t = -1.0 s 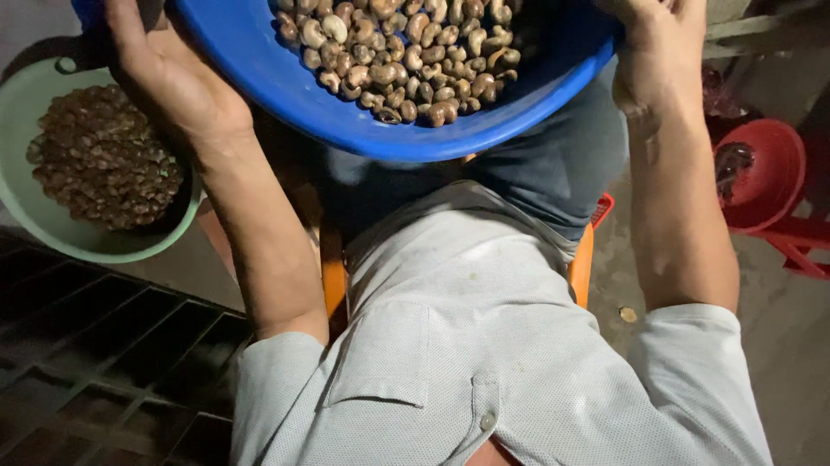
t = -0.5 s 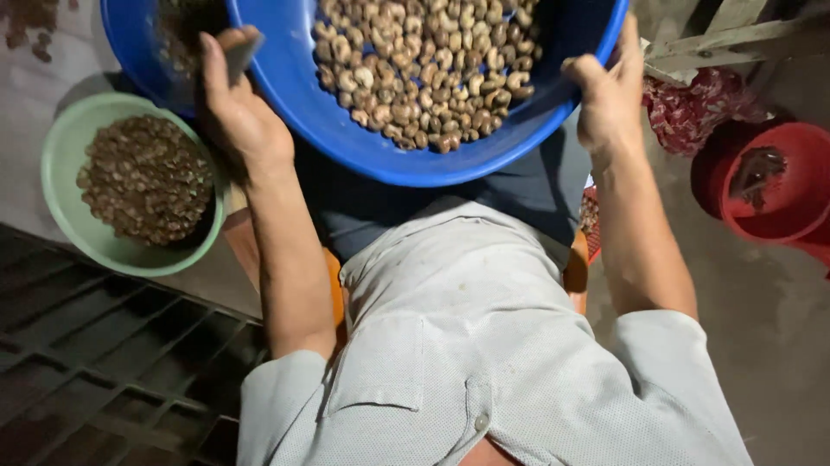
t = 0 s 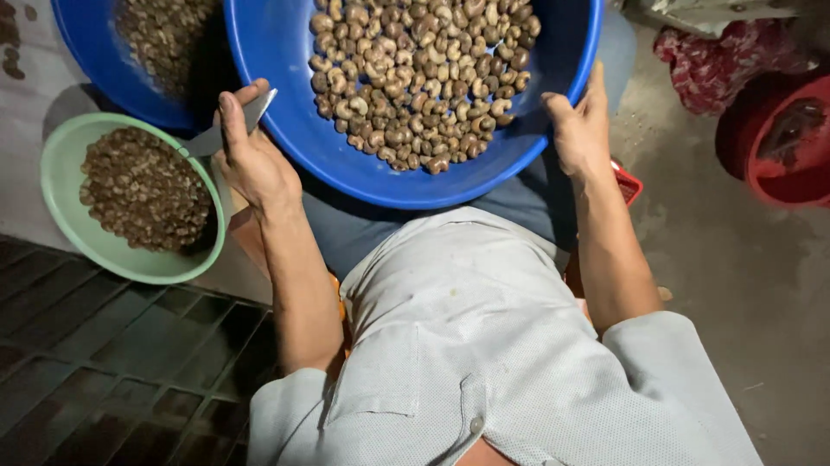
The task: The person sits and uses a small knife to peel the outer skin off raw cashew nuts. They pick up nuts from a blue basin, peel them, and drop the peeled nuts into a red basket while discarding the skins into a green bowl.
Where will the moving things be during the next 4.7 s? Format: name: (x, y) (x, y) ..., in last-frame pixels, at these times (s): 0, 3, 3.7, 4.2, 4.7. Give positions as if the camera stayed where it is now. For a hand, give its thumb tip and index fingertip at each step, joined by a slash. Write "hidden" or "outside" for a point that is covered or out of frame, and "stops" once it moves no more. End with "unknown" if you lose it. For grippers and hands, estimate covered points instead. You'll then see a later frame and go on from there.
large blue basin of cashews: (412, 88) outside outside outside outside
small peeling knife: (231, 124) (323, 156) (367, 143) (373, 135) (373, 136)
left hand: (226, 103)/(260, 92) (341, 128)/(341, 118) (377, 122)/(373, 115) (383, 114)/(377, 111) (382, 116)/(378, 113)
right hand: (549, 97)/(561, 69) (612, 8)/(604, 19) (575, 45)/(588, 21) outside/(538, 26) (516, 50)/(516, 19)

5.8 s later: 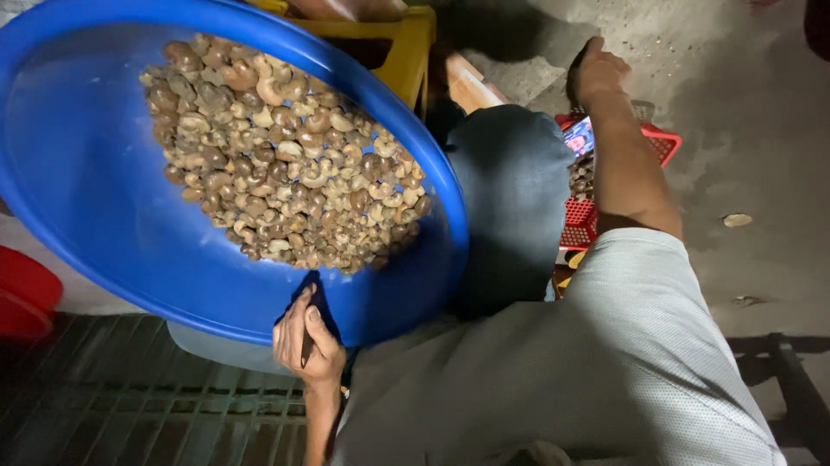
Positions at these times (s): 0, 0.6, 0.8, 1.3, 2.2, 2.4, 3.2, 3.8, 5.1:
large blue basin of cashews: (233, 171) (254, 199) (262, 223) (270, 242) (281, 256) (282, 262) (258, 300) (258, 338) (258, 386)
small peeling knife: (307, 339) (306, 347) (306, 352) (308, 350) (310, 352) (314, 347) (339, 327) (279, 322) (279, 353)
left hand: (311, 310)/(311, 291) (305, 324)/(304, 300) (306, 328)/(305, 304) (309, 327)/(306, 304) (311, 330)/(309, 307) (316, 326)/(313, 306) (340, 312)/(332, 302) (285, 322)/(300, 284) (291, 351)/(298, 308)
right hand: (585, 75)/(594, 52) (614, 135)/(628, 137) (593, 203)/(604, 181) (571, 163)/(630, 120) (619, 145)/(624, 115) (620, 155)/(626, 118) (385, 262)/(365, 263) (353, 180)/(344, 166) (317, 306)/(325, 297)

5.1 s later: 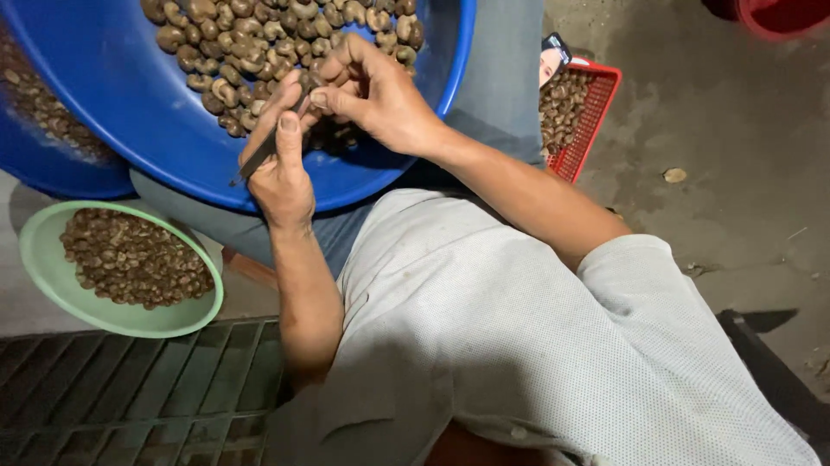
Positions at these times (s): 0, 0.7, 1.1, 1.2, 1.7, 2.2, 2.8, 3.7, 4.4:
small peeling knife: (270, 138) (249, 145) (252, 149) (252, 149) (255, 154) (252, 152) (253, 152) (255, 144) (267, 150)
dark-skinned cashew nut: (315, 82) (305, 87) (300, 93) (298, 95) (304, 94) (302, 99) (301, 97) (311, 96) (313, 98)
left hand: (289, 119)/(296, 91) (269, 117)/(283, 90) (269, 119)/(284, 90) (271, 120)/(284, 90) (278, 122)/(292, 94) (278, 118)/(288, 92) (280, 120)/(288, 93) (275, 117)/(287, 93) (290, 118)/(301, 97)
right hand: (317, 94)/(328, 79) (314, 100)/(328, 83) (305, 106)/(320, 88) (303, 111)/(311, 86) (305, 112)/(309, 85) (302, 119)/(304, 89) (301, 118)/(306, 89) (307, 118)/(314, 88) (303, 120)/(317, 91)

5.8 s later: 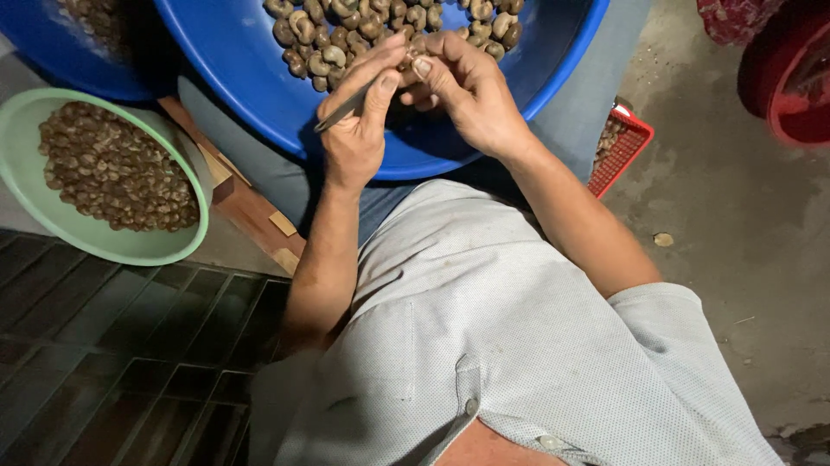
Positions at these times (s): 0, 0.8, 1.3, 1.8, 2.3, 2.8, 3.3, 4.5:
small peeling knife: (350, 104) (390, 108) (407, 118) (376, 111) (356, 93) (357, 105) (357, 108) (365, 108)
tan cashew nut: hidden hidden hidden hidden hidden (423, 62) (422, 67) (440, 63)
left hand: (391, 76)/(401, 52) (430, 95)/(439, 83) (444, 106)/(450, 94) (414, 96)/(421, 83) (397, 79)/(406, 57) (398, 83)/(409, 65) (399, 84)/(412, 64) (399, 94)/(406, 69)
right hand: (421, 62)/(410, 61) (629, 148)/(621, 159) (684, 94)/(672, 113) (488, 33)/outside (448, 52)/(448, 44) (427, 61)/(424, 46) (417, 83)/(430, 60) (451, 66)/(467, 75)

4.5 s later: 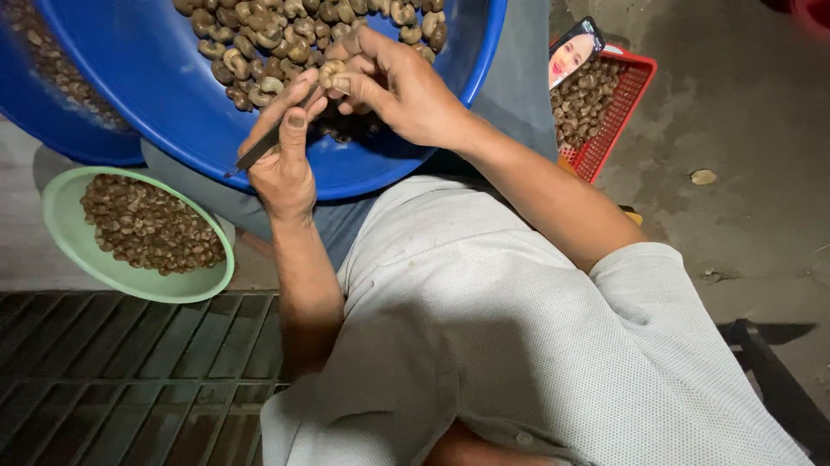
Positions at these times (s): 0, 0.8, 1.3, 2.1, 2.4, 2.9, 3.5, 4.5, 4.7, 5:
small peeling knife: (271, 137) (273, 150) (265, 154) (263, 156) (267, 158) (262, 163) (264, 158) (259, 161) stops
tan cashew nut: (331, 74) (331, 81) (325, 84) (314, 98) (313, 92) (315, 91) (321, 87) (333, 80) (331, 81) (328, 88)
left hand: (297, 116)/(305, 87) (309, 116)/(321, 93) (299, 122)/(311, 100) (297, 123)/(306, 99) (300, 125)/(311, 100) (297, 128)/(310, 102) (297, 124)/(308, 100) (292, 127)/(301, 105) (293, 128)/(307, 104) (293, 119)/(297, 96)
right hand: (341, 74)/(364, 78) (335, 98)/(316, 59) (330, 101)/(307, 64) (316, 120)/(297, 78) (317, 109)/(296, 81) (321, 109)/(301, 82) (323, 108)/(310, 77) (336, 98)/(333, 74) (334, 98)/(335, 72) (330, 112)/(330, 77)

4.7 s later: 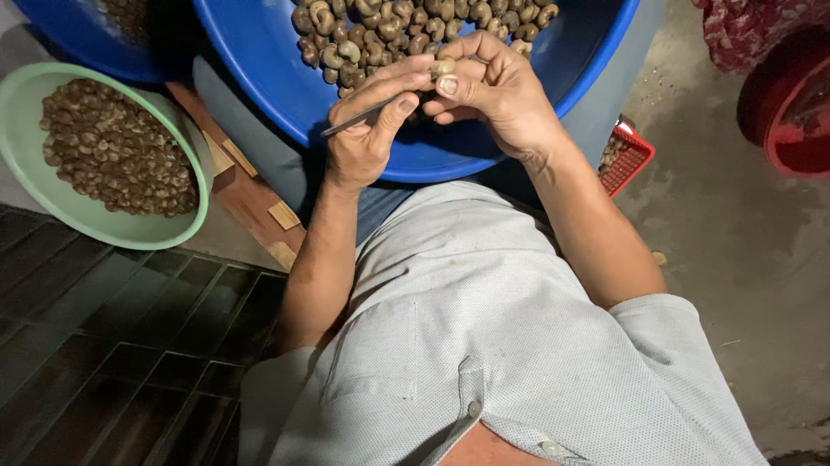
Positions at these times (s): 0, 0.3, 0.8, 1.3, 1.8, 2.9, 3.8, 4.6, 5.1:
small peeling knife: (363, 115) (358, 112) (350, 100) (370, 105) (368, 101) (371, 119) (368, 117) (378, 119) (372, 114)
tan cashew nut: (442, 67) (441, 73) (634, 62) hidden hidden hidden hidden hidden hidden
left hand: (410, 97)/(428, 80) (409, 89)/(421, 70) (393, 81)/(407, 59) (410, 87)/(423, 75) (407, 88)/(418, 67) (416, 96)/(432, 72) (414, 93)/(428, 72) (426, 101)/(440, 77) (421, 97)/(437, 75)
right hand: (441, 84)/(446, 61) (437, 95)/(445, 63) (605, 63)/(642, 47) (595, 198)/(613, 181) (583, 61)/(575, 46) (442, 82)/(442, 51) (437, 88)/(444, 67) (440, 81)/(443, 61) (438, 84)/(445, 71)

